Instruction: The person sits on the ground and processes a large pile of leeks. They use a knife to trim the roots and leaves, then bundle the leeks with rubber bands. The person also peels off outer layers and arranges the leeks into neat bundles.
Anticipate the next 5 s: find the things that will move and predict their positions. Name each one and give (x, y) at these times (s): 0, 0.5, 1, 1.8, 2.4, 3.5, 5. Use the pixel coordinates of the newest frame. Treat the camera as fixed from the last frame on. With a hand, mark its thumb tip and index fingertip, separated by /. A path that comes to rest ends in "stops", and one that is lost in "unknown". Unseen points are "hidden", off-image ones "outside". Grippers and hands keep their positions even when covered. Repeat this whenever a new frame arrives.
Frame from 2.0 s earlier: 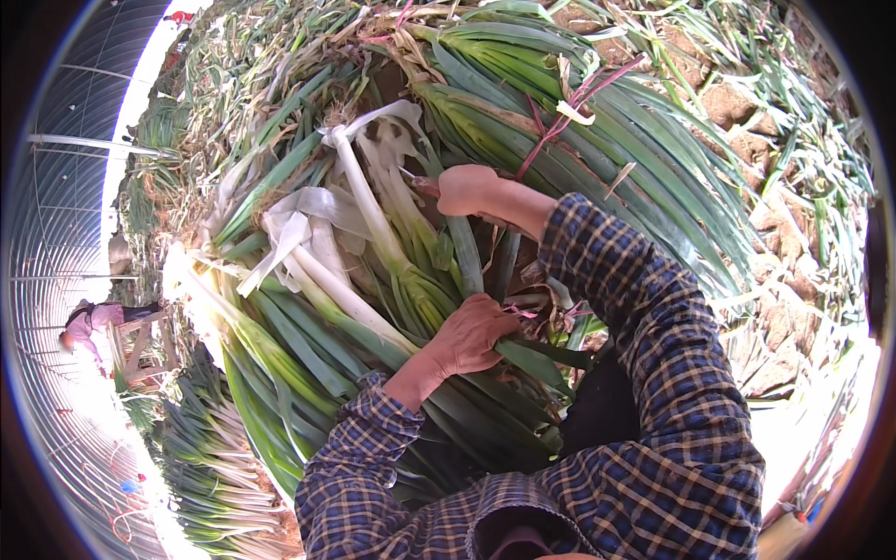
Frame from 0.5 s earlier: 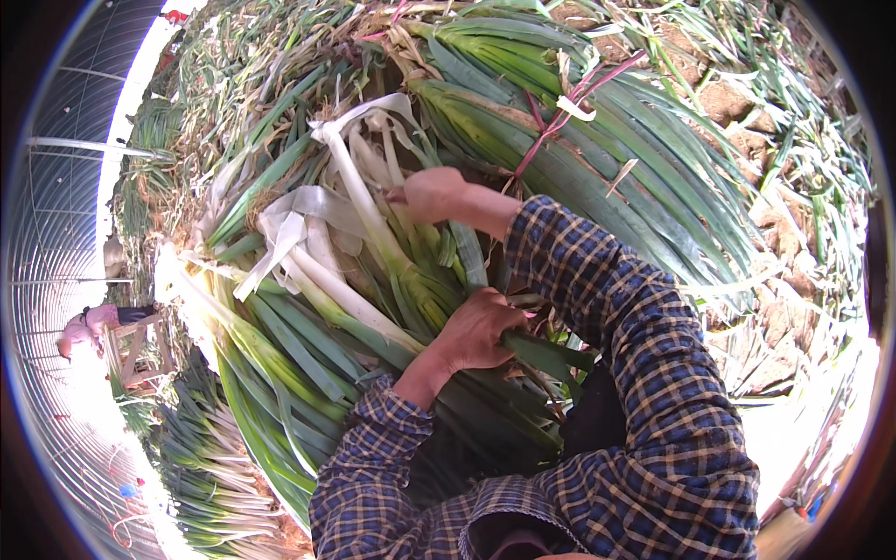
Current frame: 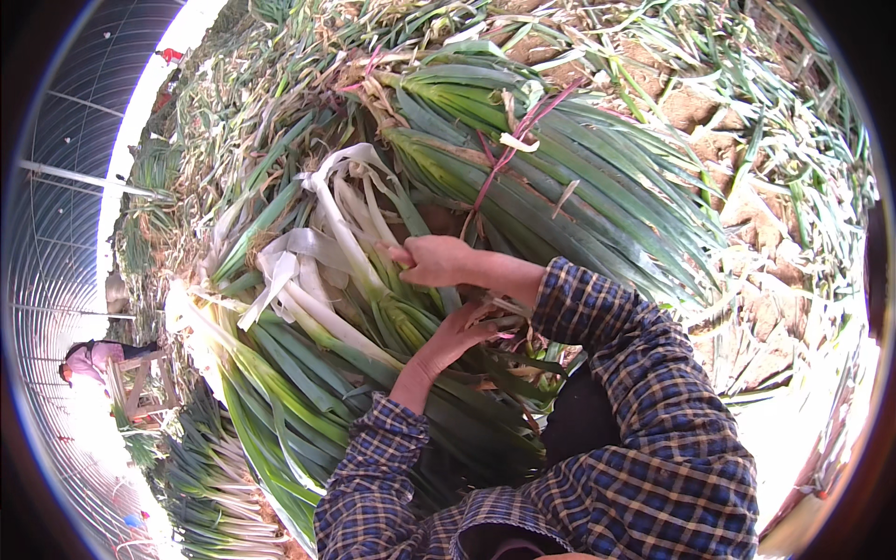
red-handled air blow gun with hose: (400, 256) (417, 291) (413, 289) (401, 311) (391, 330) (485, 278) (470, 305)
long knife: hidden hidden hidden (703, 461) (729, 445) (581, 221) (632, 283)
left hand: (495, 331)/(503, 304) (489, 301)/(503, 294) (464, 289)/(478, 294) (453, 315)/(461, 313) (452, 326)/(462, 327) (555, 282)/(567, 280) (524, 319)/(526, 315)
right hand: (403, 279)/(416, 267) (493, 336)/(508, 318) (725, 415)/(717, 419) (659, 455)/(659, 453) (704, 428)/(700, 437) (584, 254)/(588, 243) (656, 305)/(660, 316)

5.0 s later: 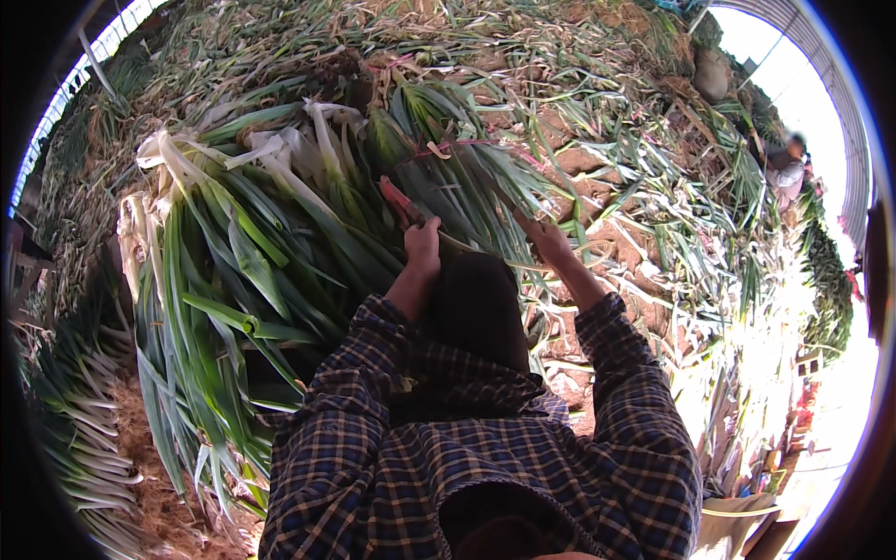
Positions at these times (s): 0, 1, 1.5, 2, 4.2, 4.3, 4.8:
red-handled air blow gun with hose: (399, 200) (398, 152) (369, 215) (383, 202) (376, 204) (367, 197) (459, 188)
long knife: (510, 206) (530, 283) (488, 204) (510, 282) (474, 61) (556, 131) (624, 383)
left hand: (434, 216)/(434, 220) (429, 249)/(438, 238) (440, 277)/(445, 270) (440, 280)/(447, 272) (454, 288)/(456, 272) (444, 286)/(448, 271) (482, 306)/(490, 290)
right hand: (525, 218)/(528, 238) (539, 310)/(538, 312) (501, 232)/(505, 228) (520, 309)/(527, 310) (489, 120)/(492, 126) (555, 196)/(554, 206) (597, 388)/(592, 392)

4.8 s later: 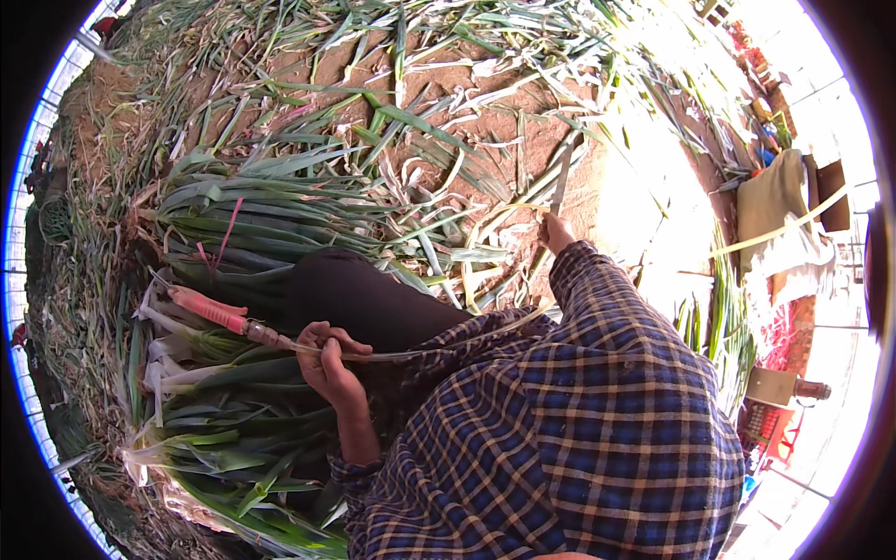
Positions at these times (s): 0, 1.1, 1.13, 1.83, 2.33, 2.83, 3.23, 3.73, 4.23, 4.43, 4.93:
red-handled air blow gun with hose: (210, 309) (203, 242) (195, 247) (195, 249) (178, 263) (195, 278) (186, 298) (166, 291) (193, 263) (207, 236) (211, 197)
large bundle of unpeeled leeks: (259, 224) (259, 224) (259, 224) (243, 247) (223, 220) stops
pink tying string: (224, 238) (224, 238) (224, 238) (223, 267) (225, 275) (262, 397) hidden hidden hidden hidden hidden
leek with a withered brown leaf: hidden hidden hidden hidden (195, 276) (199, 311) (193, 328) (194, 328) (194, 329) (179, 320) (179, 317)
left hand: (327, 341)/(320, 321) (323, 294)/(318, 279) (317, 297)/(312, 283) (222, 266)/(214, 288) (209, 276)/(213, 284) (200, 325)/(204, 313) (201, 351)/(208, 337) (207, 340)/(214, 333) (208, 343)/(201, 346) (211, 328)/(179, 323) (236, 223)/(235, 212)
right hand: (543, 211)/(542, 219) (230, 227)/(238, 212) (214, 260)/(219, 244) (206, 266)/(216, 261) (193, 266)/(198, 255) (211, 275)/(211, 267) (203, 294)/(204, 288) (177, 292)/(164, 290) (209, 262)/(211, 253) (224, 240)/(225, 230) (227, 205)/(231, 196)

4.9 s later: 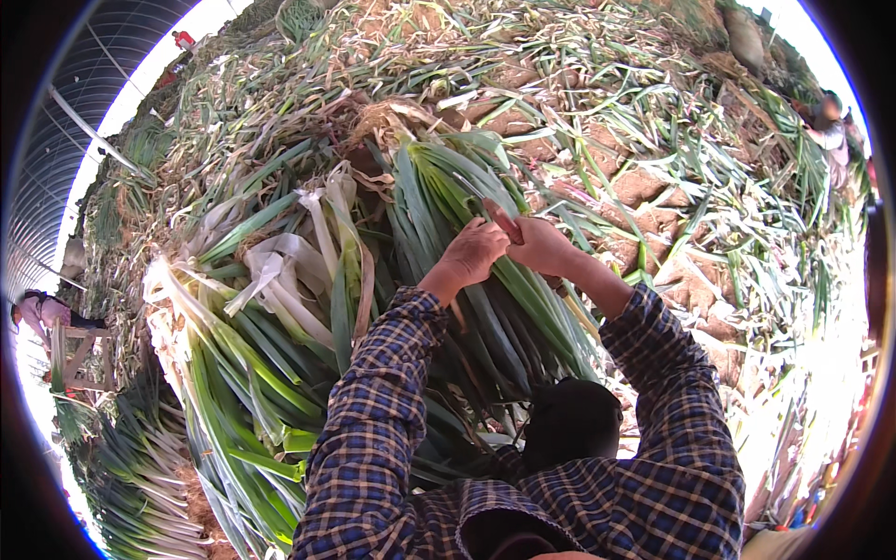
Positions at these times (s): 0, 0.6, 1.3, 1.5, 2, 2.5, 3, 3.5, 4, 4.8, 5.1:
red-handled air blow gun with hose: (503, 221) (444, 255) (397, 203) (381, 198) (384, 201) (400, 217) (547, 172) (565, 194) (472, 257) (447, 279) (439, 284)
leek with long dark leaves: (445, 203) (396, 256) (393, 241) (384, 233) (387, 237) (371, 244) (393, 241) stops
thick leek with spreading leaves: hidden hidden hidden hidden hidden (505, 163) (505, 163) (511, 165) (429, 240) (378, 269) (368, 266)
left hand: (490, 259)/(501, 252) (418, 414)/(427, 406) (424, 259)/(389, 258) (421, 251)/(385, 246) (400, 258)/(391, 257) (363, 277)/(353, 263) (465, 301)/(460, 266) (469, 294)/(462, 263) (425, 242)/(448, 243) (370, 360)/(374, 358) (357, 345)/(339, 341)
right hand: (512, 249)/(518, 242) (468, 276)/(469, 268) (414, 223)/(394, 207) (399, 210)/(383, 197) (401, 210)/(403, 212) (421, 240)/(426, 238) (546, 190)/(550, 189) (556, 212)/(564, 206) (468, 295)/(486, 285) (464, 303)/(479, 299) (462, 307)/(470, 304)

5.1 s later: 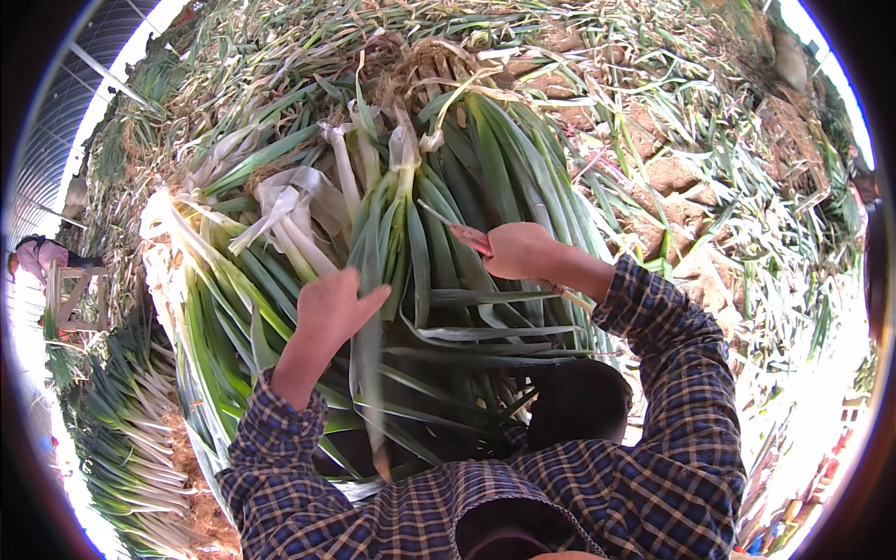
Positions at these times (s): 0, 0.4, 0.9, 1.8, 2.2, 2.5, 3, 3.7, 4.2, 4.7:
red-handled air blow gun with hose: (472, 239) (438, 199) (413, 172) (407, 206) (377, 216) (399, 206) (407, 169) (437, 164) (395, 177) (375, 169)
leek with long dark leaves: (424, 187) (424, 187) (424, 187) (424, 187) (424, 187) (424, 187) (424, 187) (399, 197) (348, 225) (353, 244)
thick leek with spreading leaves: (398, 210) (391, 185) (380, 190) (333, 269) (356, 273) (371, 265) (314, 256) (325, 231) hidden hidden
left hand: (375, 296)/(355, 290) (415, 227)/(393, 200) (384, 228)/(365, 203) (317, 311)/(346, 300) (361, 343)/(337, 318) (388, 354)/(354, 316) (353, 300)/(320, 272) (409, 217)/(407, 219) (338, 268)/(344, 265) (351, 291)/(351, 275)
right hand: (494, 267)/(502, 265) (466, 217)/(470, 219) (438, 194)/(437, 193) (421, 231)/(422, 232) (398, 233)/(398, 230) (413, 227)/(413, 225) (405, 193)/(427, 184) (446, 184)/(448, 188) (408, 198)/(403, 198) (376, 181)/(371, 177)

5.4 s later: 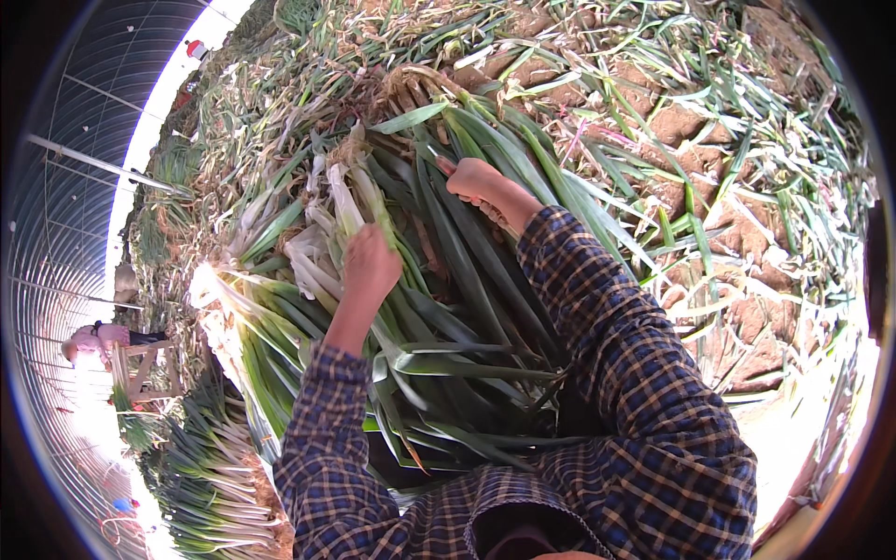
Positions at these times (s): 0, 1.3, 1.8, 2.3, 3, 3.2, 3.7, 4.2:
red-handled air blow gun with hose: (447, 167) (410, 234) (421, 256) (428, 252) (409, 180) (411, 193) (360, 238) (426, 281)
leafy leek with loose dry skin: hidden (363, 258) (362, 271) (388, 262) (394, 256) (390, 257) (341, 291) (340, 289)
left hand: (393, 249)/(378, 232) (365, 369)/(377, 360) (375, 375)/(378, 363) (401, 340)/(396, 328) (405, 337)/(399, 335) (405, 336)/(397, 328) (355, 377)/(354, 359) (348, 388)/(348, 371)
right hand: (451, 187)/(458, 195) (429, 254)/(432, 253) (449, 268)/(454, 267) (452, 262)/(457, 259) (416, 191)/(410, 186) (414, 206)/(420, 199) (374, 253)/(384, 246) (444, 300)/(447, 285)

